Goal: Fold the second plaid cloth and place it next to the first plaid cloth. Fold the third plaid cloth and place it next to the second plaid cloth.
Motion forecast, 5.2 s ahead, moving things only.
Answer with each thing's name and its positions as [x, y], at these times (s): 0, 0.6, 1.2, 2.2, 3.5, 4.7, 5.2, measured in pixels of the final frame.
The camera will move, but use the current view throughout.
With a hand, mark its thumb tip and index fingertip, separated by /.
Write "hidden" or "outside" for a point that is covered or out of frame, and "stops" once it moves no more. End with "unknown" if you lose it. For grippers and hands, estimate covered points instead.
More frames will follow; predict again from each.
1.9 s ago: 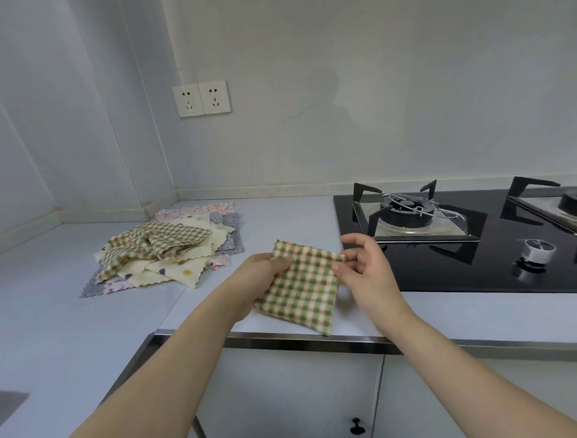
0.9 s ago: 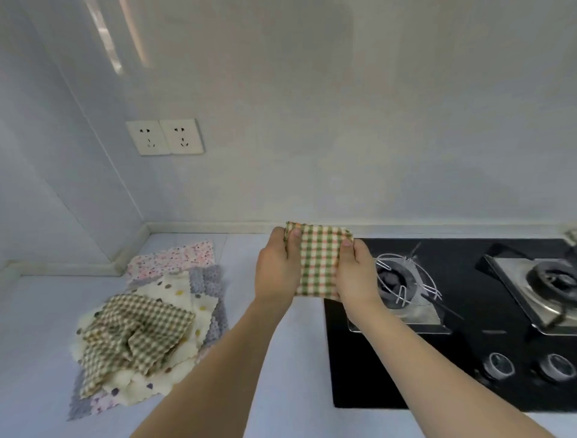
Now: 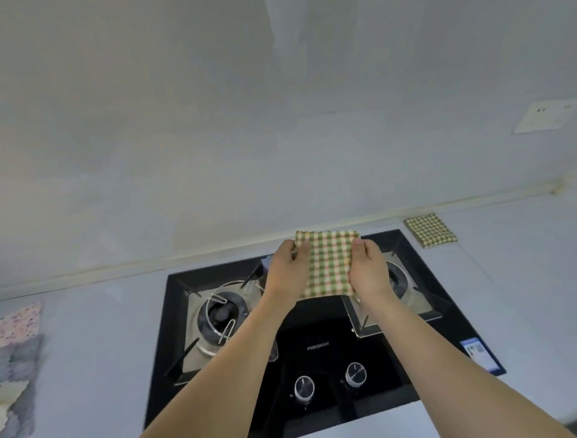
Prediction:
green plaid cloth: [326, 264] [448, 226] [443, 218] [434, 227] [434, 227] hidden hidden
left hand: [305, 239]/[302, 258] [426, 218]/[431, 222] [424, 214]/[428, 214] [445, 204]/[436, 195] [249, 267]/[241, 248] [72, 397]/[68, 373] outside
right hand: [358, 238]/[347, 248] [472, 214]/[461, 217] [463, 216]/[458, 205] [481, 217]/[477, 201] [291, 271]/[285, 243] [94, 400]/[92, 372] outside

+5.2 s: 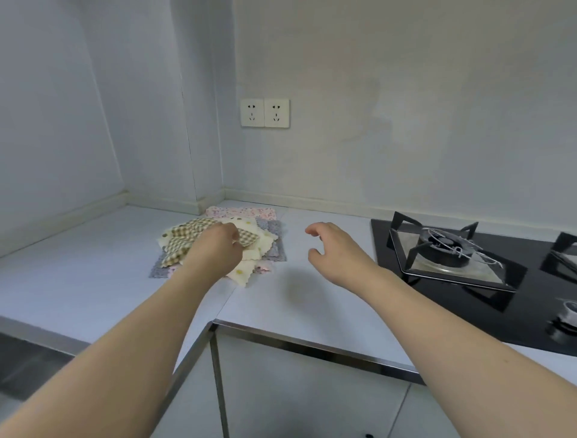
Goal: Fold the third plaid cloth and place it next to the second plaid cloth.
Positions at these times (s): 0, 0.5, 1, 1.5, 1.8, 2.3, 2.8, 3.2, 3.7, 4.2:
green plaid cloth: [194, 238] [200, 236] [257, 220] [347, 251] [319, 296] [316, 289] [314, 290] [319, 286] [314, 283] [317, 275]
left hand: [232, 241]/[237, 236] [236, 234]/[234, 238] [242, 192]/[244, 195] [302, 184]/[309, 188] [285, 224]/[293, 228] [289, 253]/[294, 254] [290, 306]/[296, 308] [288, 290]/[285, 294] [289, 270]/[275, 275] [282, 250]/[279, 262]
right hand: [312, 246]/[307, 227] [257, 240]/[251, 229] [283, 191]/[281, 196] [396, 162]/[391, 168] [363, 219]/[356, 224] [366, 251]/[358, 250] [371, 300]/[367, 301] [353, 311]/[346, 292] [358, 282]/[359, 284] [373, 246]/[369, 253]

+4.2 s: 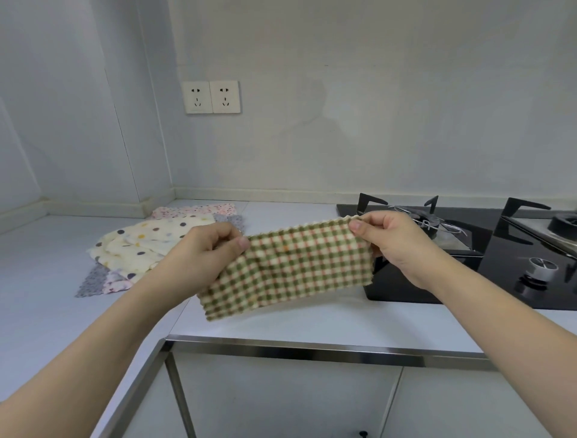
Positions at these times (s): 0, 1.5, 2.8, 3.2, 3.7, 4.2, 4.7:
green plaid cloth: [288, 266] [272, 292] [282, 298] [302, 299] [300, 277] [312, 283] [307, 281]
left hand: [246, 237]/[243, 253] [226, 295]/[217, 302] [220, 357]/[244, 330] [265, 321]/[258, 317] [284, 250]/[281, 251] [312, 273]/[303, 265] [302, 305]/[301, 288]
right hand: [348, 222]/[345, 231] [270, 303]/[272, 287] [306, 336]/[286, 339] [301, 315]/[308, 325] [327, 255]/[331, 265] [334, 275]/[347, 278] [339, 277]/[344, 280]

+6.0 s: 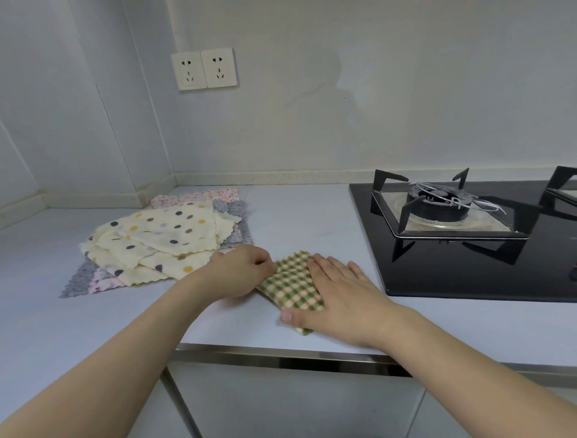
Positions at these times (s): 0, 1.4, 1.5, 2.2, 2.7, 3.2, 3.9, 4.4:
green plaid cloth: [296, 286] [354, 285] [366, 268] [371, 165] [568, 37] outside outside outside
left hand: [277, 260]/[264, 276] [316, 261]/[320, 270] [325, 243]/[334, 242] [340, 146]/[342, 163] [515, 21]/[512, 39] outside outside outside
right hand: [283, 315]/[307, 256] [369, 265]/[375, 216] [392, 235]/[404, 199] [401, 148]/[391, 163] outside outside outside outside

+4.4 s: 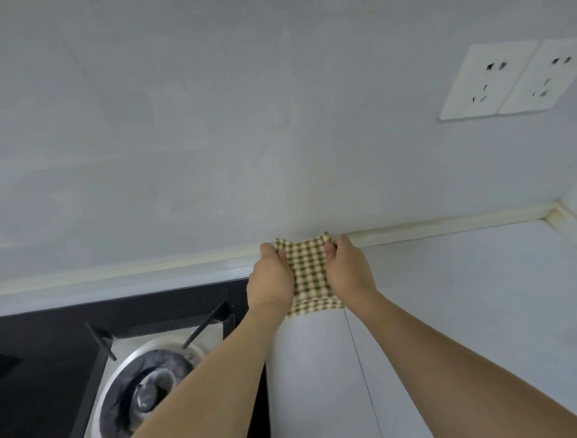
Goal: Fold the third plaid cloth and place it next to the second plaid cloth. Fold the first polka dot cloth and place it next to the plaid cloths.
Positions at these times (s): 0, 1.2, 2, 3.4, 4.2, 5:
left hand: [278, 247]/[276, 258] [122, 391]/[129, 345] outside outside unknown
right hand: [330, 239]/[332, 253] [203, 383]/[214, 330] outside outside unknown

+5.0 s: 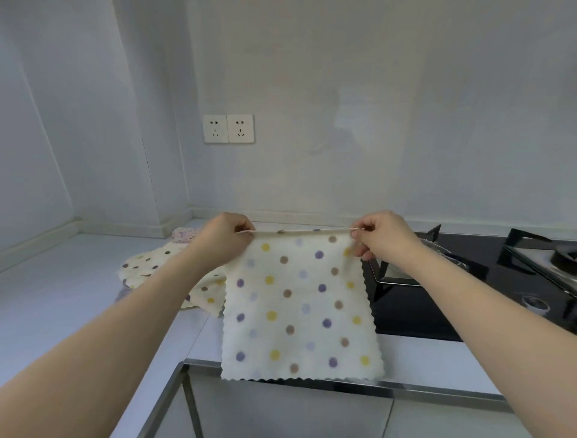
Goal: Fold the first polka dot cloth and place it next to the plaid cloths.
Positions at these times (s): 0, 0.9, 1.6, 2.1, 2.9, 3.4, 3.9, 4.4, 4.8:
cream polka dot cloth: [298, 305] [275, 321] [265, 330] [265, 331] [275, 333] [273, 345] [278, 331] [264, 333] [275, 329]
left hand: [248, 231]/[254, 237] [250, 325]/[254, 322] [251, 330]/[250, 328] [246, 327]/[251, 329] [249, 291]/[244, 299] [246, 276]/[229, 290] [248, 291]/[250, 292] [238, 296]/[243, 287] [278, 333]/[288, 316]
right hand: [354, 231]/[348, 233] [330, 333]/[329, 313] [338, 333]/[332, 317] [348, 316]/[345, 315] [368, 290]/[362, 294] [379, 271]/[376, 277] [354, 271]/[354, 265] [297, 310]/[310, 293] [310, 308]/[318, 295]

